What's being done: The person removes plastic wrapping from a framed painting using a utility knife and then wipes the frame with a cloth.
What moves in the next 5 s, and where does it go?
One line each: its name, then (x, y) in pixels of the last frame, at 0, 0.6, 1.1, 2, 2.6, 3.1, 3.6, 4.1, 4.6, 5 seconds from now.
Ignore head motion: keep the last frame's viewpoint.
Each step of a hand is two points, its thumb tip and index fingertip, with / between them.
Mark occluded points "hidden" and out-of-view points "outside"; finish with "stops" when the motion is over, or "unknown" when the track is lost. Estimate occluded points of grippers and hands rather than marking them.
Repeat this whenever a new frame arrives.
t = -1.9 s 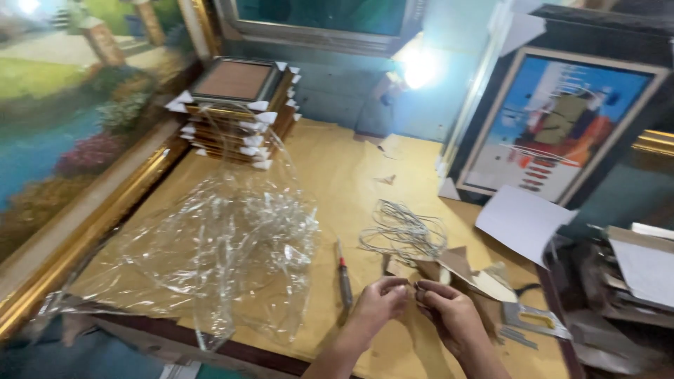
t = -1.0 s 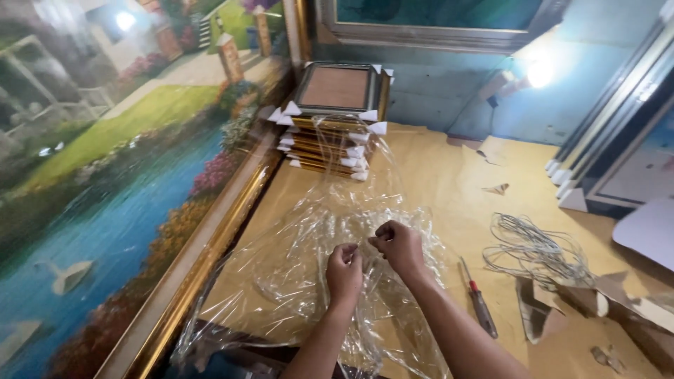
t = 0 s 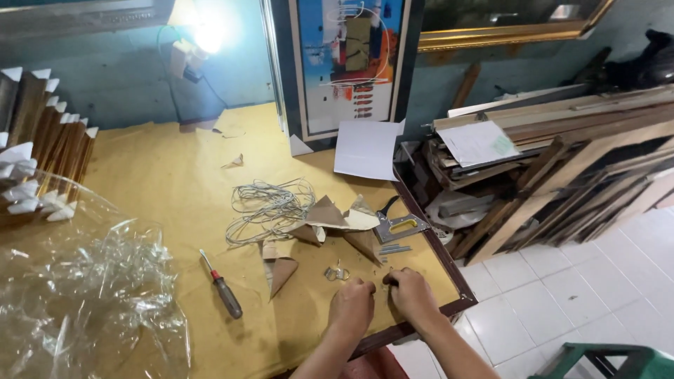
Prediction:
left hand: (366, 295)/(371, 296) (365, 296)/(371, 279) (377, 293)/(376, 291) (384, 318)/(379, 305) (381, 320)/(379, 306) (378, 321)/(368, 286) (371, 299)/(369, 281) (379, 301)/(377, 286) (376, 293)/(374, 289) (381, 284)/(380, 282)
right hand: (395, 285)/(385, 282) (396, 276)/(389, 281) (393, 289)/(391, 284) (399, 326)/(404, 319) (394, 323)/(400, 321) (392, 316)/(395, 294) (389, 303)/(386, 279) (392, 300)/(386, 286) (385, 293)/(383, 291) (383, 290)/(381, 286)

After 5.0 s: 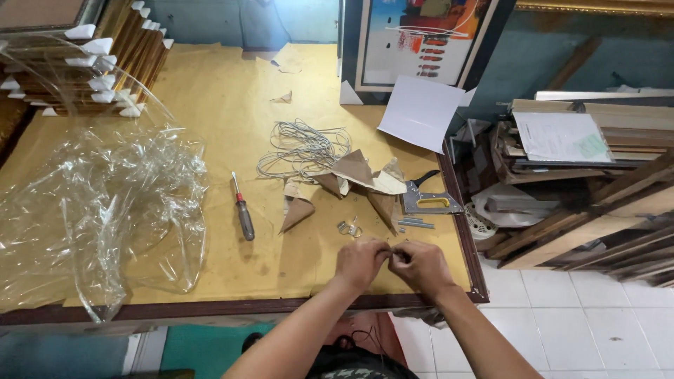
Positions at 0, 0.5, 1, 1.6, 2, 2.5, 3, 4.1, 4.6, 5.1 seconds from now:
bunch of small metal staples: (391, 251) (289, 222) hidden hidden hidden hidden hidden hidden hidden hidden
left hand: (389, 252)/(388, 250) (291, 222)/(294, 218) (88, 203)/(99, 193) (112, 181)/(127, 181) (317, 218)/(317, 215) (390, 257)/(393, 252) (382, 258)/(386, 250) (306, 209)/(306, 215) (70, 199)/(74, 200) (118, 191)/(132, 211)
right hand: (389, 258)/(389, 254) (303, 227)/(302, 218) (107, 184)/(107, 179) (202, 185)/(195, 173) (400, 263)/(399, 254) (405, 265)/(402, 257) (400, 264)/(398, 253) (334, 214)/(335, 220) (109, 179)/(122, 183) (148, 157)/(157, 168)

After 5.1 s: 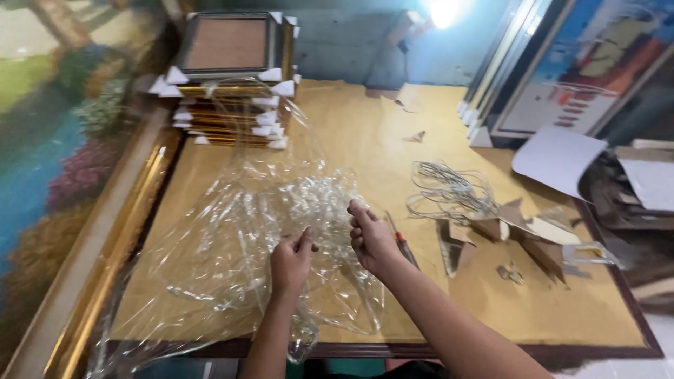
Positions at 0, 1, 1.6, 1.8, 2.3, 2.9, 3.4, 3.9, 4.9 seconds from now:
clear plastic wrap: (269, 247) (269, 247) (269, 247) (269, 247) (263, 241) (254, 232) (269, 233) (299, 217) (299, 201)
left hand: (311, 231)/(316, 249) (536, 285)/(532, 282) (395, 278)/(388, 276) (345, 278)/(343, 279) (324, 319)/(302, 263) (247, 255)/(247, 255) (262, 298)/(201, 301) (316, 220)/(316, 235) (330, 277)/(306, 215)
right hand: (351, 202)/(348, 210) (554, 297)/(556, 298) (430, 244)/(425, 244) (365, 217)/(361, 220) (338, 276)/(353, 250) (285, 259)/(281, 253) (287, 228)/(301, 232) (317, 256)/(326, 268) (304, 218)/(317, 211)

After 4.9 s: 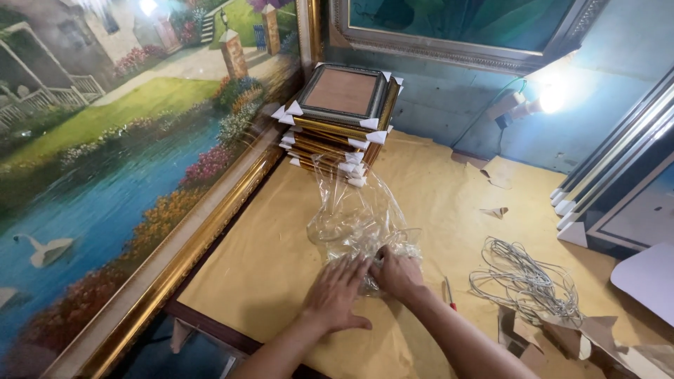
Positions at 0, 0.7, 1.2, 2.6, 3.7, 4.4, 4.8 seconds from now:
clear plastic wrap: (363, 242) (359, 258) (358, 254) (352, 233) (362, 265) (355, 253) (342, 257)
left hand: (374, 328)/(368, 258) (374, 272)/(361, 286) (391, 320)/(370, 264) (334, 216)/(338, 229) (382, 283)/(367, 256) (349, 281)/(360, 275) (337, 294)/(340, 275)
right hand: (364, 261)/(379, 258) (365, 299)/(383, 248) (367, 265)/(378, 275) (410, 255)/(416, 238) (389, 275)/(383, 269) (384, 270)/(394, 242) (350, 301)/(337, 251)

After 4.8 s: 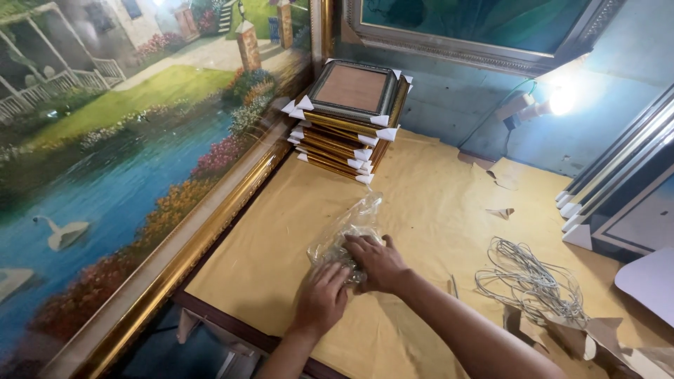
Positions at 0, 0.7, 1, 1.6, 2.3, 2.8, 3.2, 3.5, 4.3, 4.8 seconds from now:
clear plastic wrap: (348, 251) (374, 241) (380, 234) (371, 244) (376, 244) (395, 246) (405, 266) stops
left hand: (345, 285)/(348, 267) (380, 290)/(369, 243) (390, 272)/(387, 231) (379, 265)/(372, 247) (377, 255)/(365, 239) (383, 260)/(374, 242) (419, 307)/(411, 253) (420, 290)/(422, 259) (405, 286)/(408, 246) (406, 288)/(400, 250)
right hand: (357, 293)/(344, 244) (382, 256)/(374, 250) (385, 248)/(385, 243) (370, 213)/(388, 204) (390, 260)/(398, 246) (408, 248)/(419, 249) (418, 253)/(424, 262) (428, 244)/(428, 246) (410, 287)/(418, 261) (412, 282)/(428, 274)

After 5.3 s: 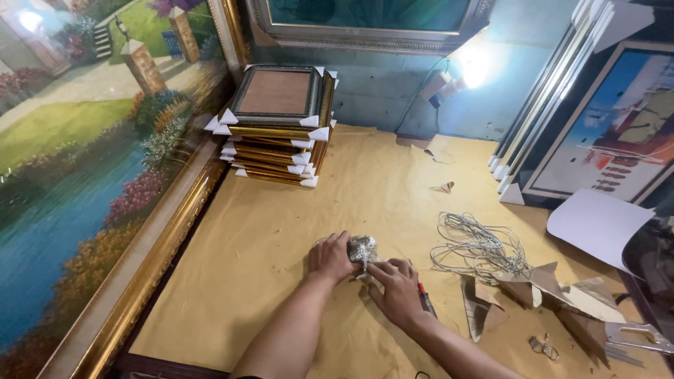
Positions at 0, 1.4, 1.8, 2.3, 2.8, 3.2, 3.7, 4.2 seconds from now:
clear plastic wrap: (361, 254) (333, 260) (329, 255) (338, 248) (313, 237) (342, 260) (278, 243) hidden
left hand: (363, 263)/(349, 246) (331, 246)/(330, 240) (326, 215)/(338, 231) (330, 229)/(340, 232) (296, 230)/(299, 234) (315, 245)/(330, 249) (277, 234)/(259, 238) (450, 227)/(419, 214)
right hand: (365, 283)/(362, 266) (357, 262)/(354, 251) (352, 249)/(348, 240) (354, 246)/(360, 248) (357, 233)/(367, 218) (341, 249)/(345, 236) (410, 269)/(390, 259) (580, 307)/(548, 274)

